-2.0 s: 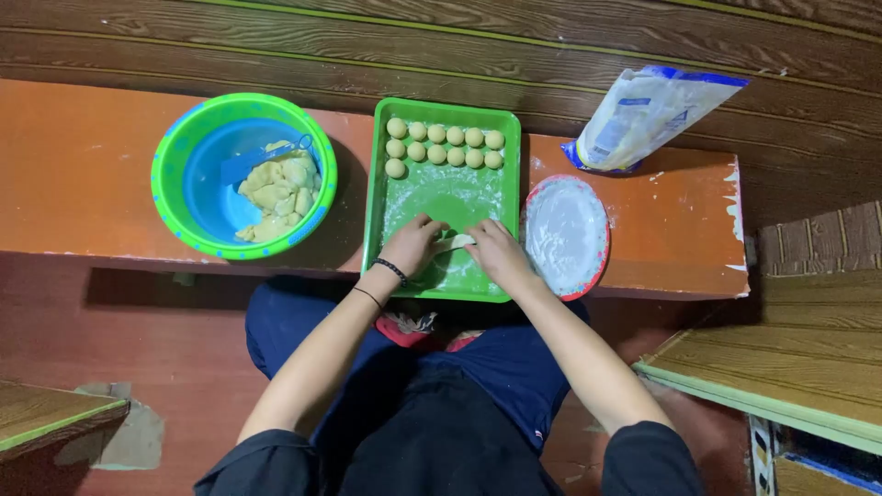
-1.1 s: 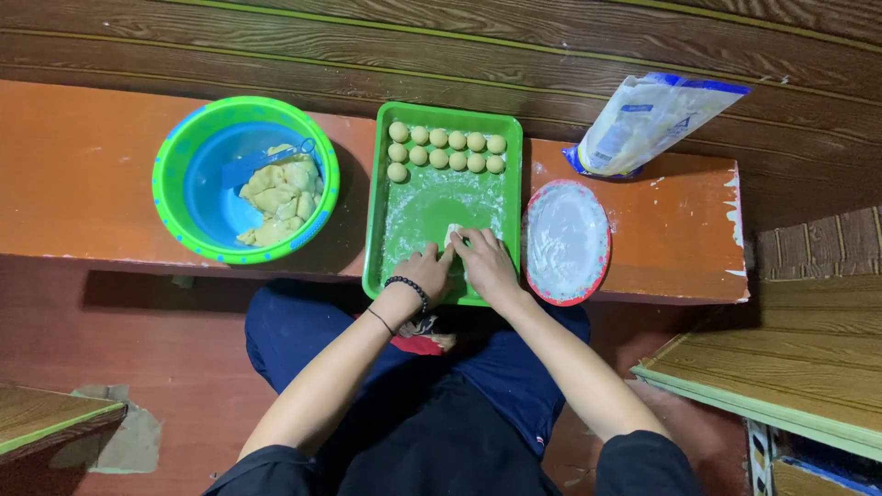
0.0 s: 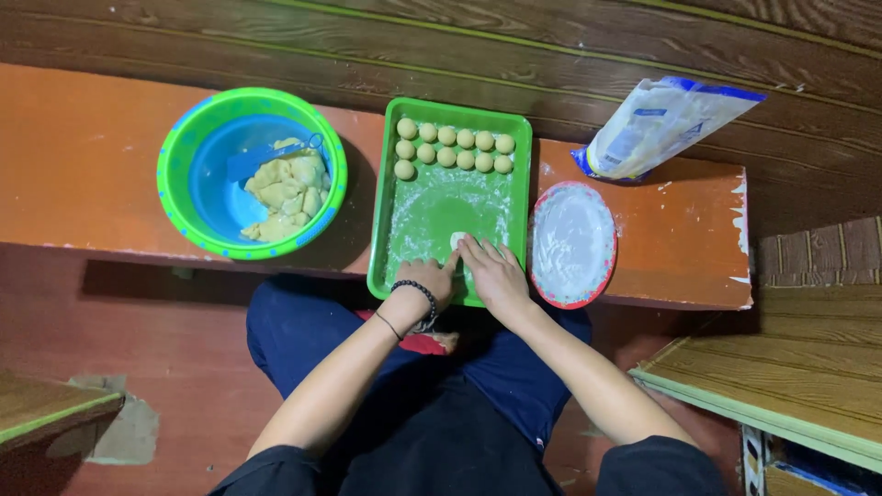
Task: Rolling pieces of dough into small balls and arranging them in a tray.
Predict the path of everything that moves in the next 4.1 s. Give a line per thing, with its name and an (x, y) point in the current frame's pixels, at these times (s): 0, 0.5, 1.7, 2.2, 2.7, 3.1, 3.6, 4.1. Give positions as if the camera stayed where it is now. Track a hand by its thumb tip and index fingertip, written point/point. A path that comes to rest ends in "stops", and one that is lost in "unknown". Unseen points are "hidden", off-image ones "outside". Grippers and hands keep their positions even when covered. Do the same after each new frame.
small pinch of pale dough: hidden hidden hidden hidden hidden (303, 165) (303, 168) (423, 171)
left hand: (454, 282)/(453, 253) (459, 277)/(451, 241) (457, 269)/(455, 229) (426, 250)/(420, 234) (419, 251)/(410, 242) (415, 244)/(405, 243) (285, 173)/(263, 174) (289, 173)/(283, 168)
right hand: (484, 271)/(460, 242) (460, 242)/(460, 228) (458, 210)/(446, 197) (310, 173)/(308, 173) (289, 171)/(293, 173) (309, 169)/(307, 156) (306, 173)/(295, 163) (417, 180)/(417, 166)

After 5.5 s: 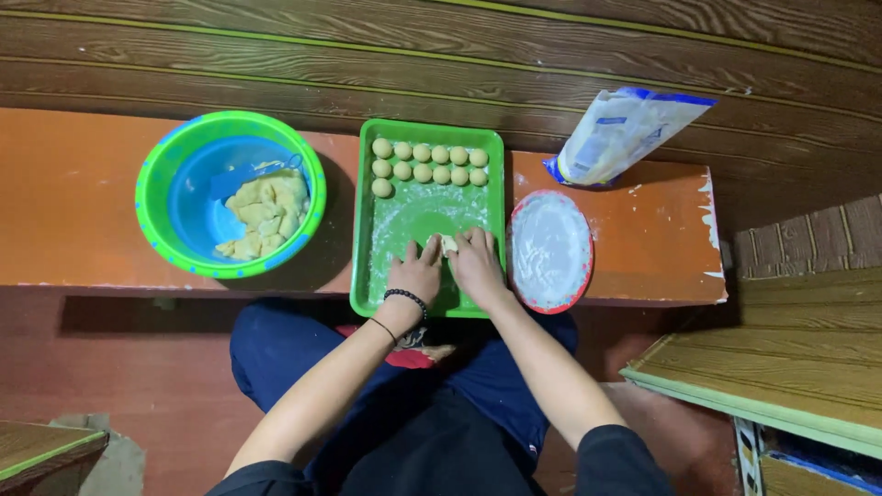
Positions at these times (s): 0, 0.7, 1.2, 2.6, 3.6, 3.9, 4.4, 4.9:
palm-sized piece of pale dough: (448, 245) (433, 241) (430, 240) (430, 232) (432, 234) (431, 225) (432, 222) (430, 213)
left hand: (431, 271)/(439, 248) (453, 273)/(440, 245) (432, 284)/(427, 245) (429, 280)/(423, 238) (429, 261)/(438, 232) (453, 271)/(436, 237) (455, 262)/(441, 232) (434, 253)/(431, 226)
right hand: (449, 256)/(456, 240) (439, 238)/(436, 233) (450, 264)/(432, 230) (450, 264)/(431, 235) (441, 237)/(437, 225) (435, 227)/(430, 217) (440, 220)/(431, 209) (431, 232)/(424, 213)

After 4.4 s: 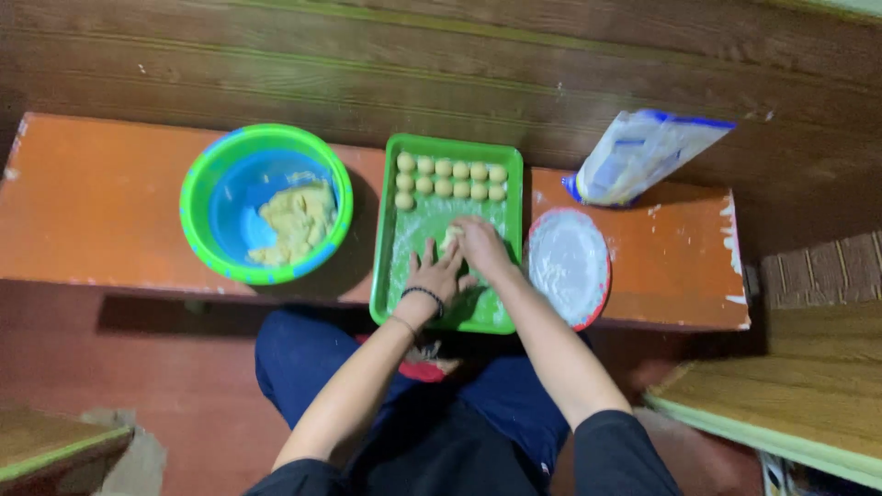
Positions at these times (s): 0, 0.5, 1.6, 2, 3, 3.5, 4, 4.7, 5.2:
left hand: (473, 277)/(460, 248) (453, 268)/(451, 242) (451, 287)/(447, 252) (443, 244)/(437, 274) (456, 282)/(442, 244) (463, 257)/(463, 255) (457, 252)/(458, 264) (448, 239)/(454, 244) (439, 224)/(456, 231)
right hand: (460, 235)/(452, 225) (451, 247)/(445, 229) (459, 268)/(444, 241) (458, 263)/(446, 243) (445, 247)/(452, 242) (456, 240)/(463, 222) (454, 237)/(452, 234) (458, 249)/(460, 225) (445, 244)/(444, 228)

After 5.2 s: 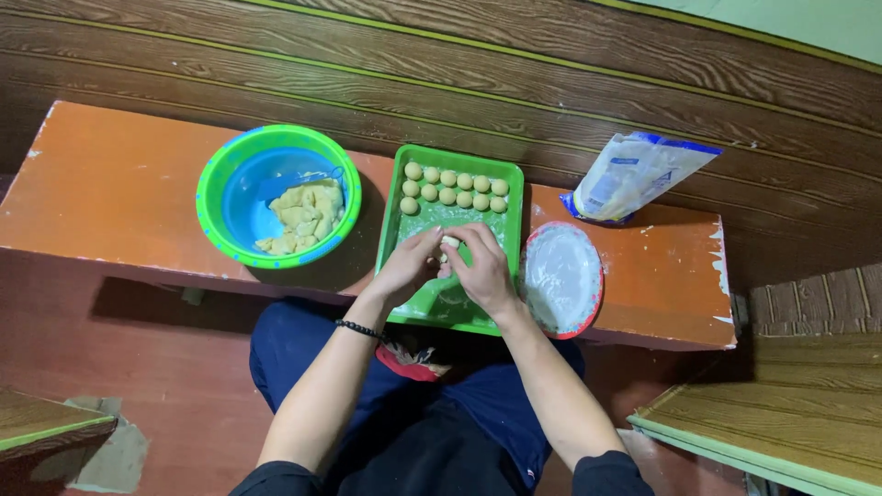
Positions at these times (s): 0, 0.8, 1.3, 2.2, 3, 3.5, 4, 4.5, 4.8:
palm-sized piece of pale dough: (449, 244) (485, 143) (462, 197) (462, 230) (465, 228) (458, 232) (461, 229) (466, 226) (452, 230)
left hand: (439, 228)/(454, 236) (482, 148)/(490, 141) (469, 199)/(466, 208) (456, 234)/(453, 234) (451, 242)/(458, 251) (463, 238)/(466, 241) (460, 236)/(466, 240) stops
right hand: (444, 246)/(444, 230) (505, 146)/(504, 123) (470, 204)/(472, 196) (459, 238)/(460, 211) (464, 227)/(468, 211) (474, 230)/(478, 199) (457, 236)/(458, 218) (472, 223)/(481, 199) (463, 251)/(452, 233)

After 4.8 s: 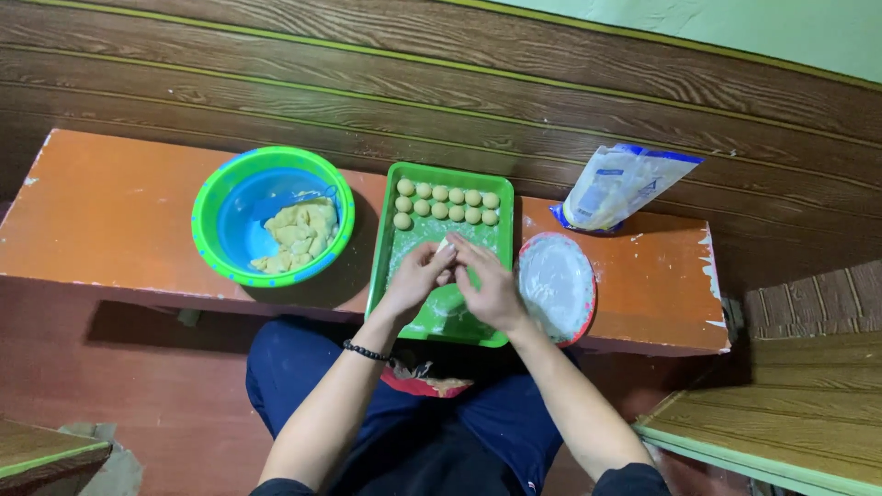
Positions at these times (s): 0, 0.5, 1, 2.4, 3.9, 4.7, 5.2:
palm-sized piece of pale dough: (445, 248) (457, 253) (454, 247) (465, 247) (456, 242) (460, 253) (464, 258)
left hand: (450, 249)/(454, 254) (459, 260)/(462, 262) (454, 255)/(458, 252) (462, 248)/(467, 240) (453, 241)/(456, 251) (465, 252)/(472, 250) (472, 258)/(475, 264)
right hand: (457, 268)/(445, 251) (460, 259)/(462, 243) (450, 259)/(447, 241) (473, 249)/(473, 234) (471, 253)/(468, 224) (462, 272)/(460, 243) (464, 271)/(458, 245)

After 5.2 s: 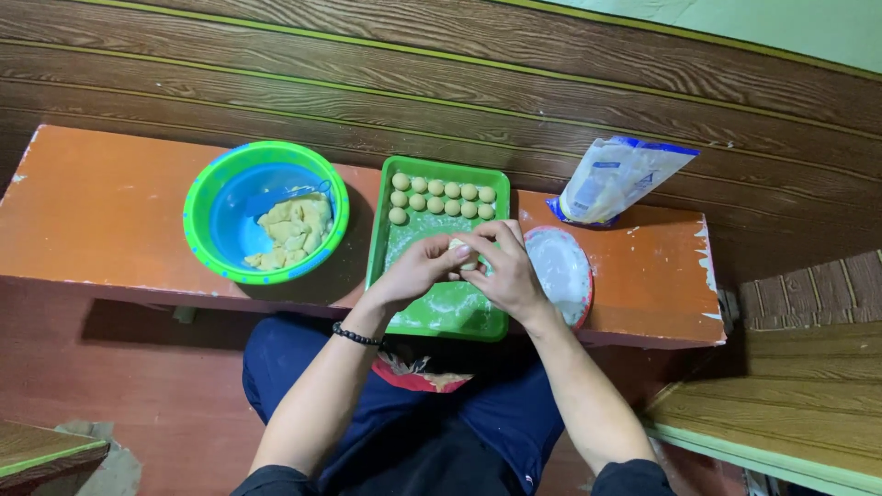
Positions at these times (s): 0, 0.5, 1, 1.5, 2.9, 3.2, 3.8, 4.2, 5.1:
palm-sized piece of pale dough: (460, 249) (468, 260) (470, 242) (463, 246) (456, 231) (445, 240) (458, 249) (452, 241) (460, 237)
left hand: (468, 249)/(471, 256) (473, 256)/(484, 258) (466, 249)/(465, 227) (470, 252)/(480, 253) (451, 245)/(462, 244) (437, 245)/(447, 248) (463, 259)/(465, 259) (450, 252)/(453, 257) (450, 238)/(458, 246)
right hand: (460, 263)/(454, 236) (466, 264)/(458, 244) (469, 250)/(473, 249) (462, 243)/(472, 248) (449, 237)/(446, 224) (462, 244)/(458, 213) unknown

